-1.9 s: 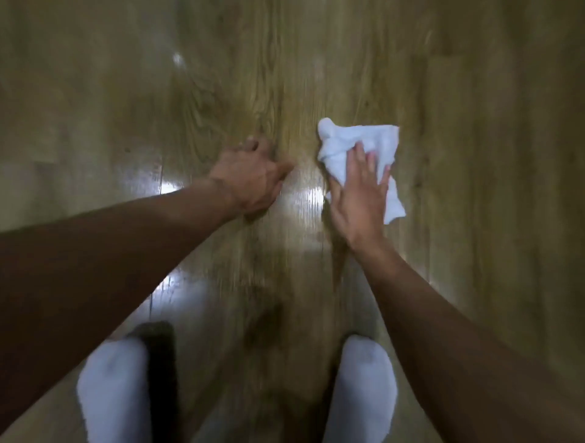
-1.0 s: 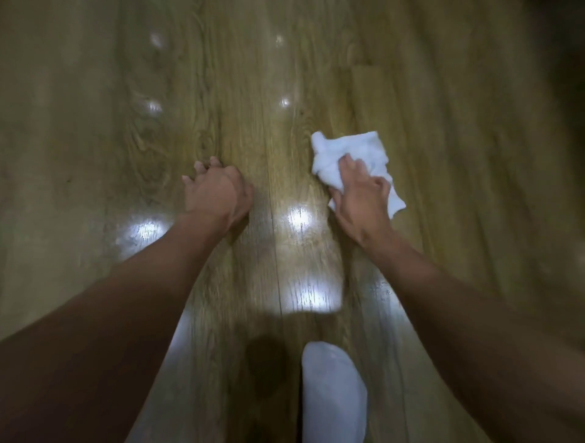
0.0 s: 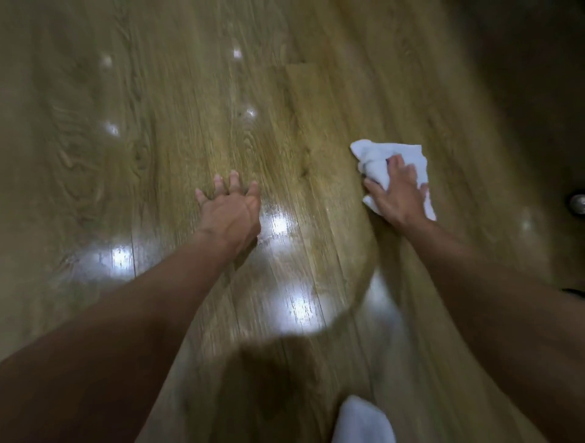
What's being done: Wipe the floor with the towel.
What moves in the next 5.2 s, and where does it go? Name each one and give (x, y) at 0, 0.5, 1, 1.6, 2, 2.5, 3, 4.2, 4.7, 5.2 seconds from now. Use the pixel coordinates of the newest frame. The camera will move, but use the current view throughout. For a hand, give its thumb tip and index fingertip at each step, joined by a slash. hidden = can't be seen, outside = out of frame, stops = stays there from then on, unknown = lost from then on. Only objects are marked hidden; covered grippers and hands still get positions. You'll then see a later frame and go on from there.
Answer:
small white towel: (395, 176) (409, 180) (291, 320) (241, 348) (203, 302) (148, 304) (84, 291) outside outside outside
left hand: (247, 203)/(252, 177) (250, 210)/(251, 176) (225, 239)/(235, 213) (169, 307)/(180, 267) (137, 343)/(141, 315) (115, 350)/(118, 316) (53, 319)/(58, 301) outside outside outside
right hand: (369, 176)/(389, 159) (394, 185)/(400, 168) (304, 359)/(278, 322) (265, 383)/(228, 356) (198, 341)/(179, 298) (129, 353)/(112, 306) (72, 330)/(40, 296) outside outside outside

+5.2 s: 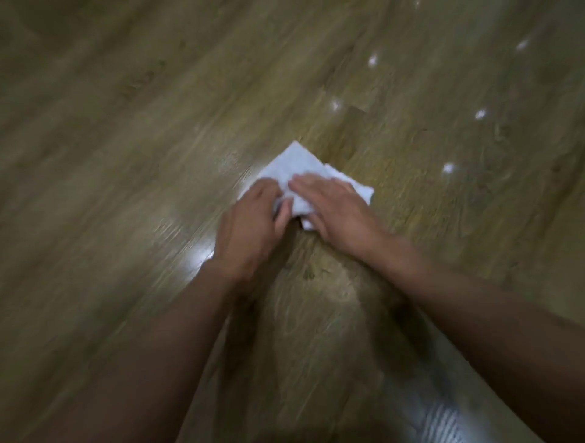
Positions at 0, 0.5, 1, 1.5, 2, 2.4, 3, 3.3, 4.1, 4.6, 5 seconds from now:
small white towel: (302, 185) (271, 198) (286, 178) (309, 132) (334, 35) (352, 18) outside (329, 24) (310, 13) outside outside
left hand: (288, 199)/(279, 192) (258, 210)/(252, 195) (275, 201)/(266, 171) (281, 132)/(284, 125) (311, 53)/(312, 31) (334, 24)/(335, 6) (333, 5)/outside (311, 25)/(324, 9) (295, 25)/(309, 13) outside outside
right hand: (308, 218)/(297, 184) (280, 234)/(266, 197) (296, 215)/(285, 183) (305, 161)/(302, 122) (329, 58)/(331, 38) (345, 36)/(353, 14) (341, 4)/outside (314, 38)/(329, 21) (283, 21)/outside (267, 11)/outside (270, 4)/outside

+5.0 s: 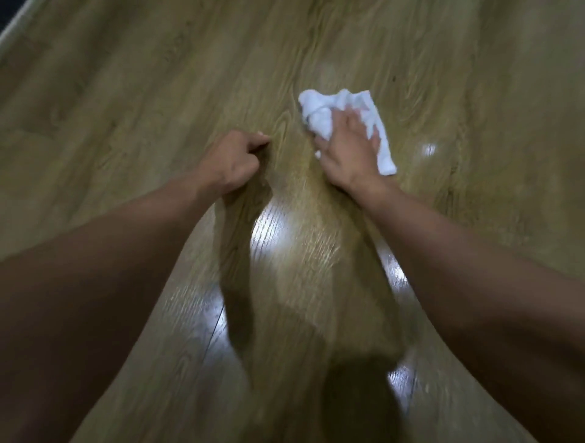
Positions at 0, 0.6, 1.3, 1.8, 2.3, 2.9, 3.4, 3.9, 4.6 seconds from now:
small white towel: (347, 128) (324, 156) (274, 338) (280, 341) (269, 381) (265, 344) (228, 240) (244, 193) (198, 190)
left hand: (240, 160)/(266, 135) (234, 173)/(257, 141) (220, 225)/(245, 198) (210, 261)/(233, 222) (213, 268)/(232, 226) (183, 295)/(206, 251) (150, 287)/(166, 262) (182, 258)/(181, 249) (177, 259)/(177, 250)
right hand: (319, 149)/(335, 106) (303, 172)/(292, 142) (273, 371)/(246, 337) (268, 382)/(254, 343) (259, 419)/(238, 378) (243, 366)/(257, 307) (218, 247)/(224, 213) (236, 194)/(240, 166) (216, 202)/(198, 177)

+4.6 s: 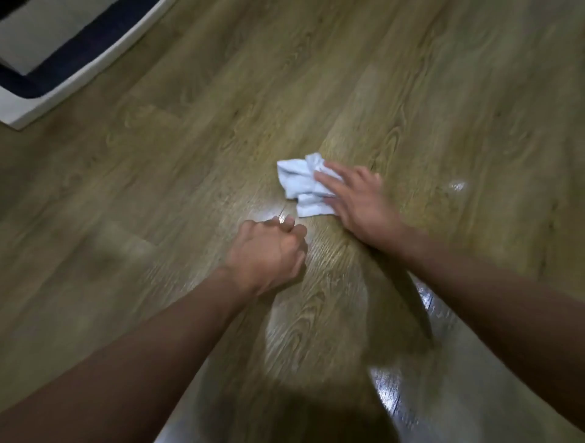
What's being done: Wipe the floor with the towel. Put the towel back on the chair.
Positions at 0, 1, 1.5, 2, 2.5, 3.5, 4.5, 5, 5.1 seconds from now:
small white towel: (315, 185) (273, 269) (287, 310) outside outside outside hidden hidden hidden
left hand: (303, 244)/(297, 236) (260, 258)/(264, 238) (282, 327)/(280, 295) outside outside outside unknown
right hand: (330, 199)/(318, 174) (292, 276)/(265, 255) (313, 321)/(280, 294) outside outside unknown

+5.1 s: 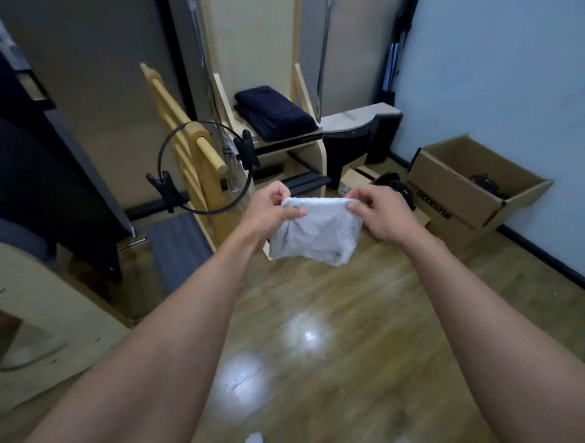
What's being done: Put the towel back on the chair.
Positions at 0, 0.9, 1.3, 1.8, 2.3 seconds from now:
small white towel: (316, 229) (311, 101) (290, 83) (280, 82) (271, 103)
left hand: (308, 212)/(293, 205) (297, 89)/(295, 90) (278, 75)/(280, 73) (265, 77)/(270, 72) (267, 106)/(264, 101)
right hand: (348, 201)/(345, 202) (324, 72)/(327, 72) (305, 68)/(305, 65) (291, 67)/(288, 66) (278, 101)/(277, 101)

